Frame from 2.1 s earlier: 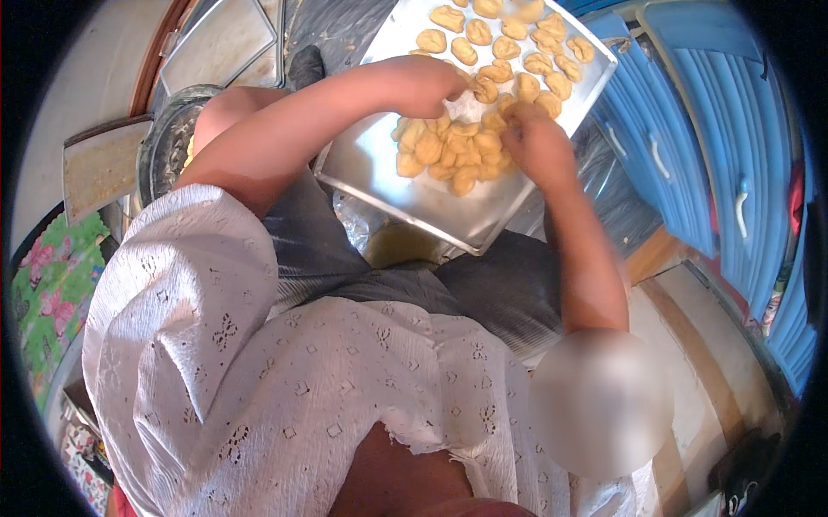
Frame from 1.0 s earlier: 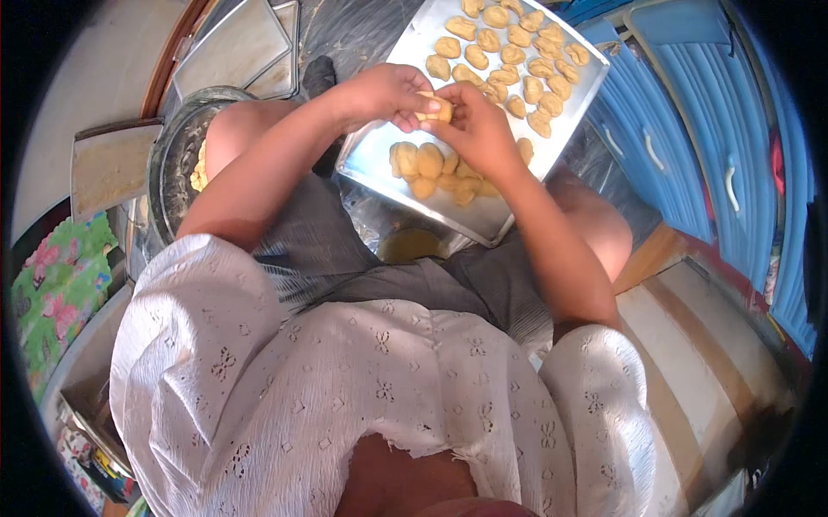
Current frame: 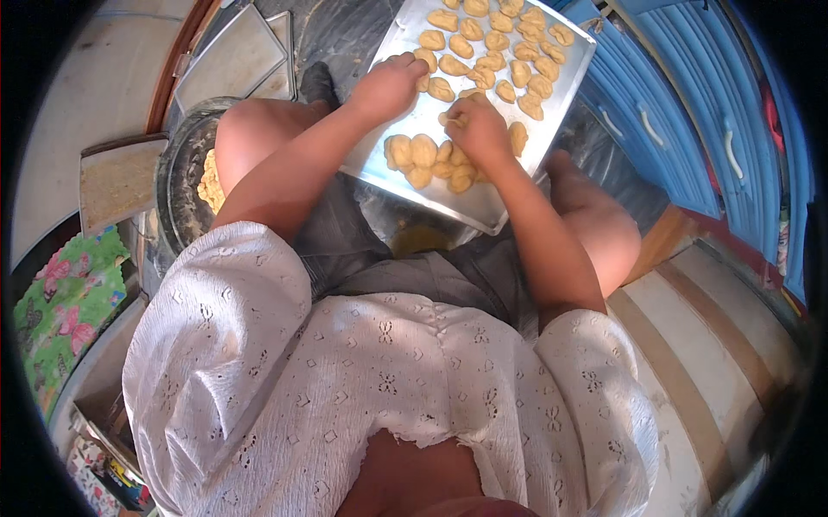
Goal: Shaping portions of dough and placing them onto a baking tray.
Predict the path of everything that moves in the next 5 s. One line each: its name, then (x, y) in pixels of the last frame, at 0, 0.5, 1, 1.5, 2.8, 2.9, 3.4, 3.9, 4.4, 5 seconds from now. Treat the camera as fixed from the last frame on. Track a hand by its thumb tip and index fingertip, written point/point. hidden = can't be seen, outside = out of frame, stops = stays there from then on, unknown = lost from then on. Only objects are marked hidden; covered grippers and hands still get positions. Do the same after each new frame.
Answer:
rounded dough piece: hidden hidden hidden hidden (496, 112) (494, 109) (463, 98) stops
left hand: (411, 86)/(421, 72) (452, 92)/(459, 76) (483, 116)/(490, 110) (494, 126)/(506, 118) (418, 87)/(428, 71) (429, 92)/(440, 72) (433, 96)/(445, 83) (469, 81)/(475, 48) (488, 54)/(497, 22) (480, 43)/outside
right hand: (449, 128)/(454, 113) (502, 114)/(501, 107) (531, 138)/(537, 122) (519, 139)/(521, 125) (521, 125)/(516, 110) (506, 114)/(501, 100) (463, 107)/(468, 94) (484, 79)/(522, 58) (491, 59)/(533, 45) (472, 56)/(511, 37)

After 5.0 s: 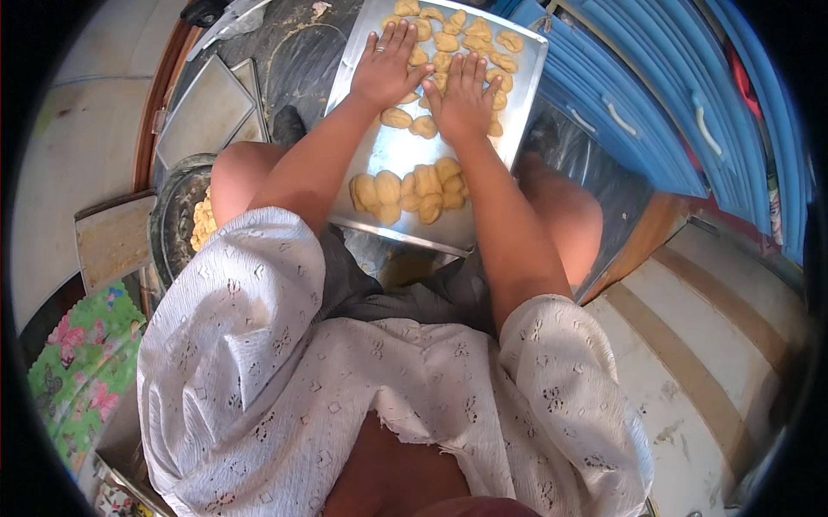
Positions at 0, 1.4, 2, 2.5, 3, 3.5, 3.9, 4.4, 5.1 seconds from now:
oval dough piece: hidden hidden hidden (365, 193) (375, 169) (350, 176) (359, 147) stops
rounded dough piece: hidden hidden hidden (388, 188) (377, 148) (376, 170) (401, 132) (390, 140) (390, 140)
left hand: (431, 69)/(412, 27) (395, 133)/(397, 108) (331, 191)/(315, 146) (274, 514)/outside (304, 349)/(301, 330) (358, 155)/(362, 150) (363, 140)/(369, 130) (357, 135)/(362, 125) (375, 127)/(369, 118)
right hand: (424, 84)/(461, 57) (428, 64)/(425, 54) (433, 64)/(429, 55) (397, 193)/(389, 174) (391, 143)/(379, 128) (380, 169)/(388, 145) (402, 135)/(412, 119) (410, 176)/(413, 160) (461, 155)/(464, 146)

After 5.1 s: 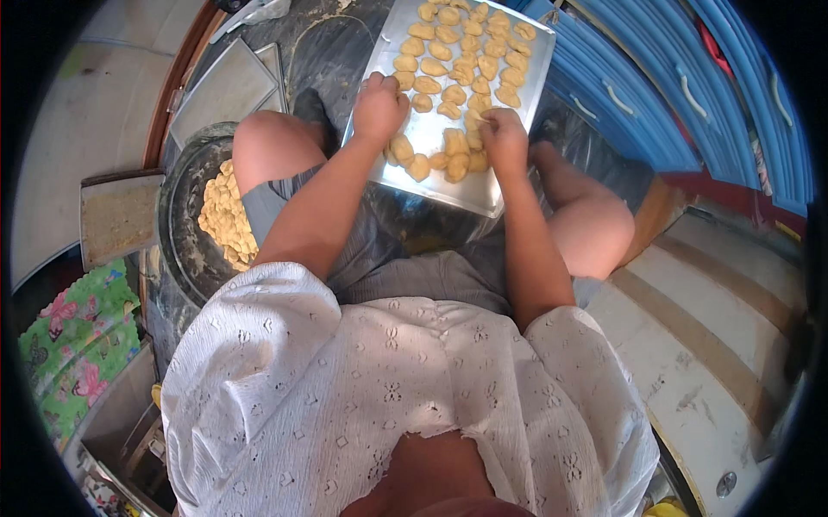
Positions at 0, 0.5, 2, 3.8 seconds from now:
left hand: (402, 98)/(396, 91) (466, 133)/(478, 122) (388, 125)/(384, 115) (425, 123)/(429, 112)
right hand: (481, 125)/(483, 118) (491, 123)/(501, 112) (428, 129)/(425, 118) (479, 156)/(481, 136)

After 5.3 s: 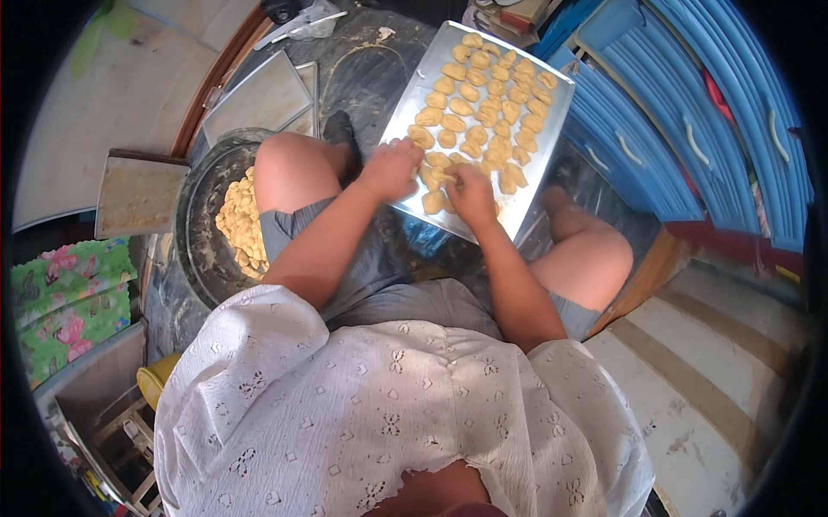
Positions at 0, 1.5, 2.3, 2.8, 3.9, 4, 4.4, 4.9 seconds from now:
oval dough piece: hidden hidden hidden hidden hidden hidden (495, 182) (500, 205)
left hand: (414, 177)/(418, 161) (462, 193)/(469, 186) (438, 193)/(449, 186) (439, 201)/(444, 194) (452, 169)/(461, 160) (456, 173)/(463, 166) (463, 188)/(467, 178) (393, 169)/(391, 153)
right hand: (448, 183)/(448, 173) (483, 215)/(494, 202) (483, 209)/(486, 199) (480, 221)/(480, 194) (488, 187)/(478, 161) (485, 184)/(475, 165) (498, 183)/(498, 169) (413, 185)/(413, 177)

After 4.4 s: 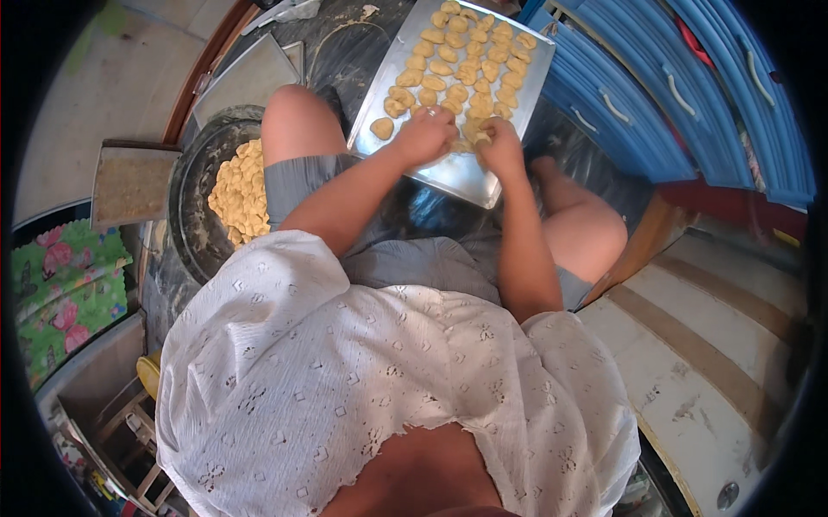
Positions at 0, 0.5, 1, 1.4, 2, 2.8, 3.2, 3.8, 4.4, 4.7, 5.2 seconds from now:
oval dough piece: (480, 137) (486, 158) stops
left hand: (449, 146)/(453, 137) (380, 133)/(377, 118) (387, 140)/(384, 128) (375, 135)/(376, 128) (408, 100)/(401, 91) (377, 126)/(383, 117) (378, 123)/(382, 117) (393, 107)/(397, 99) (411, 69)/(417, 60) (420, 44)/(425, 37) (467, 36)/(471, 12)
right hand: (483, 140)/(483, 126) (399, 145)/(398, 137) (412, 154)/(408, 150) (399, 166)/(397, 155) (395, 158)/(386, 151) (397, 162)/(386, 152) (395, 165)/(383, 147) (472, 102)/(474, 82) (529, 88)/(532, 75) (523, 84)/(525, 71) (525, 79)/(529, 71)

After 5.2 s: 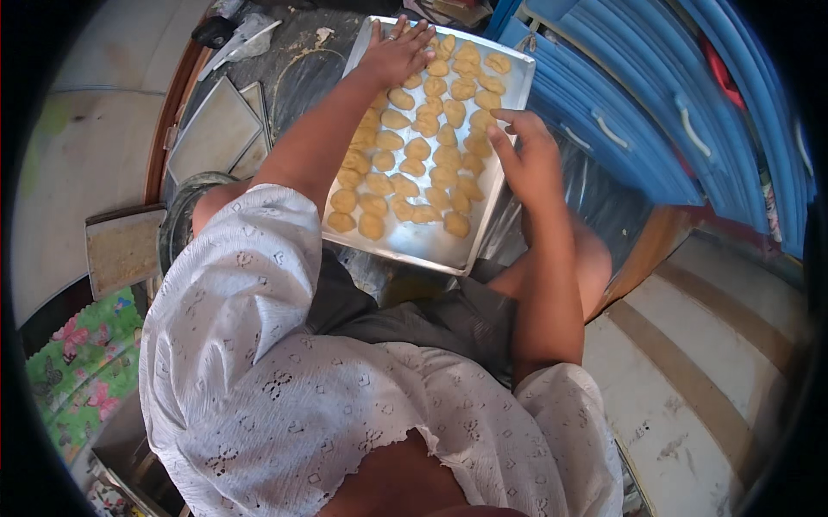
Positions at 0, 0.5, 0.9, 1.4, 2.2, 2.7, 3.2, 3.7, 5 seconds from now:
left hand: (429, 59)/(431, 28) (460, 81)/(455, 51) (447, 108)/(445, 68) (432, 175)/(434, 138) (449, 152)/(452, 136) (431, 211)/(433, 204) (433, 213)/(440, 201) (454, 194)/(456, 188) (295, 203)/(287, 178)
right hand: (494, 131)/(498, 117) (506, 131)/(511, 119) (515, 129)/(521, 116) (513, 126)/(520, 112) (473, 158)/(468, 147) (459, 166)/(451, 160) (459, 215)/(465, 204) (483, 190)/(482, 179) (468, 101)/(491, 80)

